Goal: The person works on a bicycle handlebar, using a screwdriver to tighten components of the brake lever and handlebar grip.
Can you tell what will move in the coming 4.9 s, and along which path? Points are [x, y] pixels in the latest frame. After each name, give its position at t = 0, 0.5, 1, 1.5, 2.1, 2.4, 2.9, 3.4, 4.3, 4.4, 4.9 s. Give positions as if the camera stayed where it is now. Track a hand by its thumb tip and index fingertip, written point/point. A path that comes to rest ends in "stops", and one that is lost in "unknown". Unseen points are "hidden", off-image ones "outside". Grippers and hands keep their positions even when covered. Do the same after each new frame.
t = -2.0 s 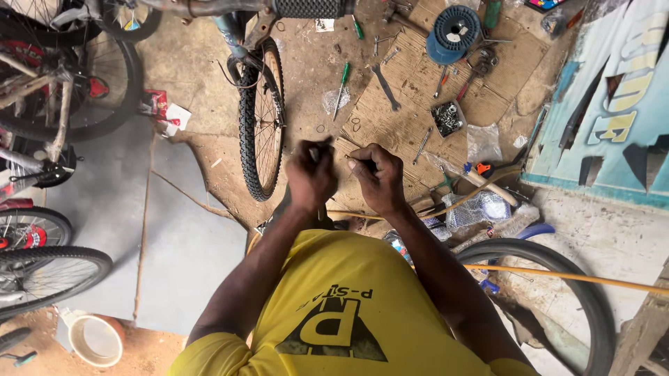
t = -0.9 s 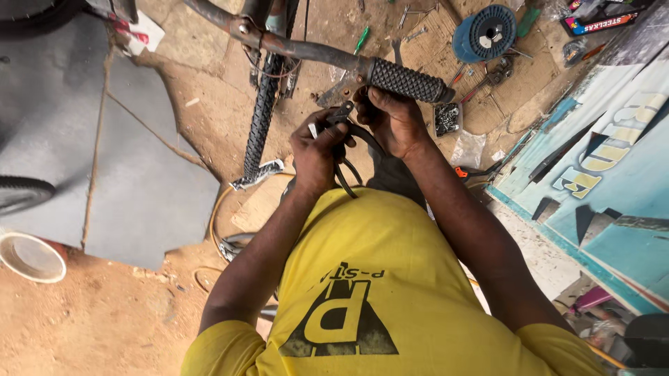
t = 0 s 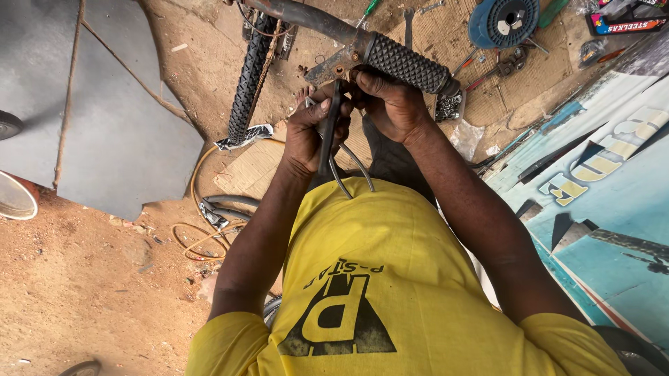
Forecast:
black brake lever: [331, 123] [372, 106] [373, 105] [371, 107] [362, 98] [362, 100] [368, 97] [366, 97] [362, 99] [364, 99] [378, 85]
metal pliers: [339, 159] [339, 150] [340, 147] [348, 151] [356, 145] [351, 143] [347, 142] [346, 138] [350, 139] [349, 139] [343, 133]
left hand: [326, 98]/[342, 87] [346, 100]/[339, 90] [353, 102]/[346, 89] [344, 100]/[341, 94] [329, 96]/[328, 92] [335, 99]/[325, 94] [342, 95]/[337, 90] [338, 89]/[336, 88] [331, 78]/[337, 78] [336, 81]/[338, 78] [347, 77]/[339, 77]
right hand: [368, 75]/[357, 79] [369, 71]/[355, 71] [375, 70]/[358, 82] [362, 79]/[351, 86] [347, 81]/[337, 92] [352, 84]/[335, 91] [355, 76]/[342, 83] [357, 71]/[345, 81] [358, 83]/[346, 72] [360, 83]/[348, 71] [382, 66]/[353, 66]

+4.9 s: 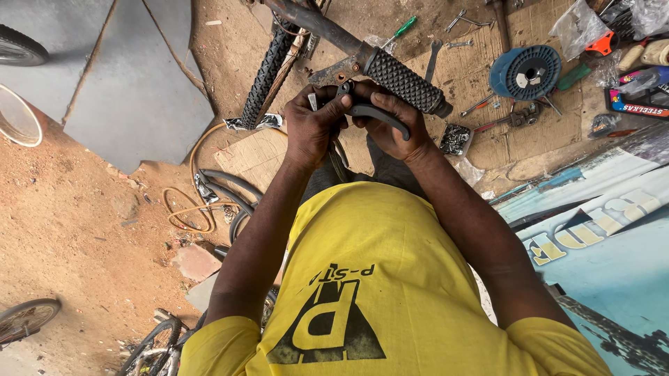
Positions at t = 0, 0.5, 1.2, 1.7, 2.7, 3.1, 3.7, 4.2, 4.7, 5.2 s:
black brake lever: [374, 112] [371, 112] [361, 110] [347, 102] [354, 109] [351, 109] [355, 117] [358, 125] [379, 111] [389, 119]
metal pliers: [332, 149] [329, 148] [330, 148] [330, 136] [329, 135] [315, 137] [307, 130] [305, 141] [351, 139] [351, 141]
bicycle with rusty handlebar: [293, 10] [293, 10] [293, 10] [293, 10] [293, 10] [243, 16] outside outside outside [269, 2]
left hand: [346, 99]/[340, 95] [348, 98]/[338, 89] [347, 91]/[340, 90] [322, 95]/[340, 79] [349, 99]/[347, 80] [346, 104]/[345, 97] [342, 108]/[351, 92] [341, 132]/[348, 120] [374, 119]/[379, 119] [381, 92]/[390, 78]
right hand: [381, 95]/[355, 88] [369, 93]/[355, 93] [356, 101]/[348, 87] [358, 112]/[352, 99] [359, 112]/[356, 109] [356, 115]/[359, 108] [350, 123]/[366, 117] [374, 126]/[367, 132] [390, 125]/[387, 111] [411, 114]/[409, 114]

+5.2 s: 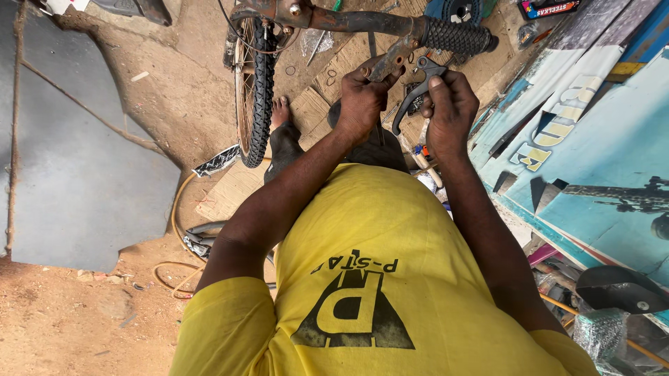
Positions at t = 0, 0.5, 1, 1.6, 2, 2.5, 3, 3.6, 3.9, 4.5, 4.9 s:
black brake lever: [415, 91] [416, 85] [418, 81] [414, 86] [413, 89] [415, 89] [412, 85] [416, 80] [416, 72] [387, 72] [389, 72]
metal pliers: [379, 127] hidden hidden hidden [388, 119] [385, 111] [387, 110] [386, 110] [391, 121] [385, 116] [380, 112]
bicycle with rusty handlebar: [295, 13] [320, 16] [349, 17] [384, 20] [393, 22] [431, 35] [427, 38] [425, 40] [423, 39] [381, 30] [371, 27]
left hand: [398, 71]/[398, 58] [410, 70]/[410, 66] [412, 66]/[409, 64] [412, 63]/[408, 62] [412, 72]/[415, 65] [416, 65]/[419, 43] [419, 63]/[421, 43] [419, 62]/[420, 44] [413, 67]/[406, 66] [380, 65]/[384, 73] [371, 61]/[374, 70]
right hand: [436, 79]/[432, 80] [429, 81]/[432, 75] [429, 78]/[434, 76] [428, 79]/[433, 77] [431, 76]/[434, 75] [432, 74]/[435, 75] [428, 74]/[434, 73] [421, 76]/[431, 64] [413, 77]/[422, 62] [398, 78]/[400, 69] [392, 56]/[382, 51]

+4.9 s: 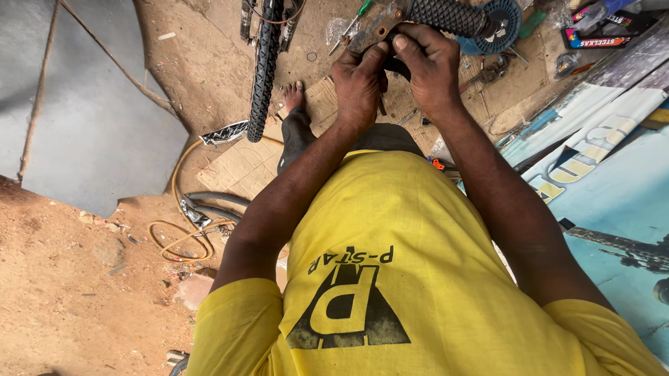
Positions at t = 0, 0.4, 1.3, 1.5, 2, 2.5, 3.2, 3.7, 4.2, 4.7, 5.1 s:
black brake lever: [395, 63] [391, 66] [393, 69] [385, 53] [389, 45] [370, 32] [391, 14] [398, 10] [398, 7] [407, 9] [396, 7]
metal pliers: [382, 104] [386, 109] hidden hidden hidden [319, 65] [329, 26] [335, 21] [342, 26] [347, 25] [351, 25]
bicycle with rusty handlebar: [392, 8] [389, 12] [397, 17] [395, 13] outside outside outside outside outside outside outside
left hand: [379, 48]/[381, 57] [378, 51]/[378, 64] [382, 57]/[353, 26] [389, 47]/[375, 18] [389, 38]/[376, 19] outside/[365, 14] [379, 7]/[381, 1] outside outside outside outside
right hand: [398, 45]/[390, 37] [396, 47]/[392, 46] [400, 41]/[396, 42] [400, 36]/[390, 36] [400, 29]/[388, 35] [385, 14]/[383, 19] outside [410, 26]/[409, 36] [410, 16]/[417, 32] [391, 8]/[397, 9] [386, 14]/[395, 11]

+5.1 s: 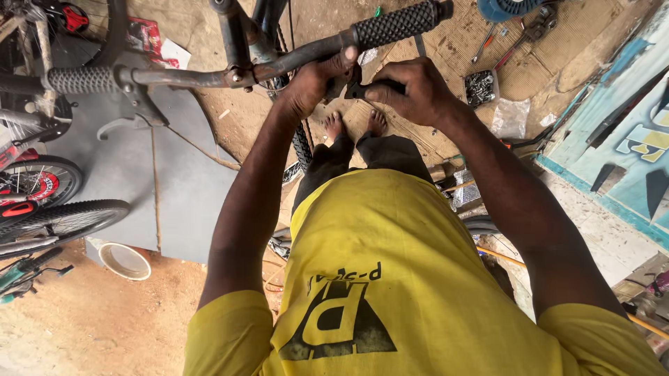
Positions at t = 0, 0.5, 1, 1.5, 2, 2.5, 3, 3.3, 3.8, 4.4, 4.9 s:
black brake lever: [376, 88] [383, 91] [378, 86] [381, 93] [380, 92] [385, 96] [380, 90] [388, 91] [382, 86] [367, 128] [287, 176]
metal pliers: [342, 119] [345, 117] [347, 110] [310, 88] hidden hidden hidden hidden hidden hidden hidden
bicycle with rusty handlebar: [240, 76] [249, 87] [245, 77] [256, 79] [257, 75] [264, 83] [250, 82] [258, 84] [253, 79] [238, 81] [178, 86]
left hand: [351, 54]/[352, 78] [358, 64]/[371, 91] [355, 60]/[369, 84] [349, 86]/[350, 80] [367, 105]/[337, 86] [369, 105]/[344, 88] [361, 93]/[360, 87] [369, 97]/[367, 94] [379, 92]/[366, 116] [341, 107]/[349, 108] [282, 146]/[292, 146]
right hand: [370, 96]/[380, 87] [376, 108]/[388, 88] [371, 105]/[383, 88] [375, 103]/[390, 89] [375, 99]/[391, 91] [378, 98]/[387, 85] [371, 103]/[380, 94] [390, 97]/[393, 97] [391, 88]/[392, 89] [381, 91]/[371, 103] [315, 122]/[315, 119]

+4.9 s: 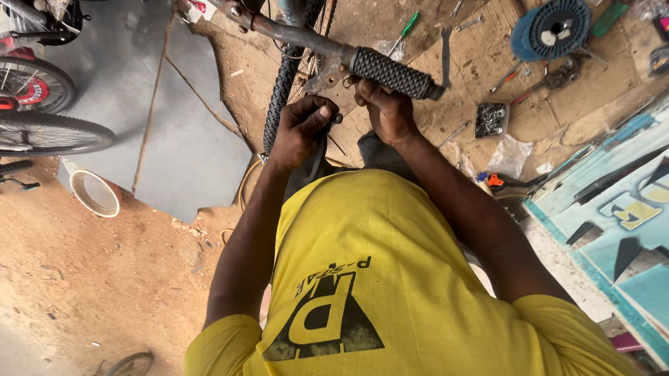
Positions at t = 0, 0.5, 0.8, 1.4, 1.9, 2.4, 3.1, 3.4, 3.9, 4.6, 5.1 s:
black brake lever: [322, 141] [281, 144] [280, 142] [262, 151] [289, 103] [277, 108] [320, 109] [335, 108] [358, 106] [370, 99] [370, 91]
metal pliers: hidden [305, 161] [296, 168] [286, 155] [277, 144] hidden hidden hidden hidden hidden hidden
bicycle with rusty handlebar: [243, 15] [187, 14] [163, 28] [173, 26] stops
left hand: [327, 109]/[334, 111] [292, 104]/[303, 116] [294, 102]/[305, 115] [222, 127]/[236, 124] [225, 116]/[252, 109] [576, 304]/[590, 345] [296, 108]/[301, 98] [313, 98]/[323, 94] [334, 93]/[336, 82] [352, 96]/[347, 96] [353, 98]/[348, 100]
right hand: [366, 91]/[365, 89] [343, 71]/[343, 72] [347, 77]/[347, 81] [283, 194]/[287, 177] [307, 134]/[310, 139] [304, 110]/[329, 94] [328, 119]/[332, 125] [367, 59]/[361, 59] [353, 70]/[349, 69] [368, 68]/[364, 68] [368, 78]/[365, 83]

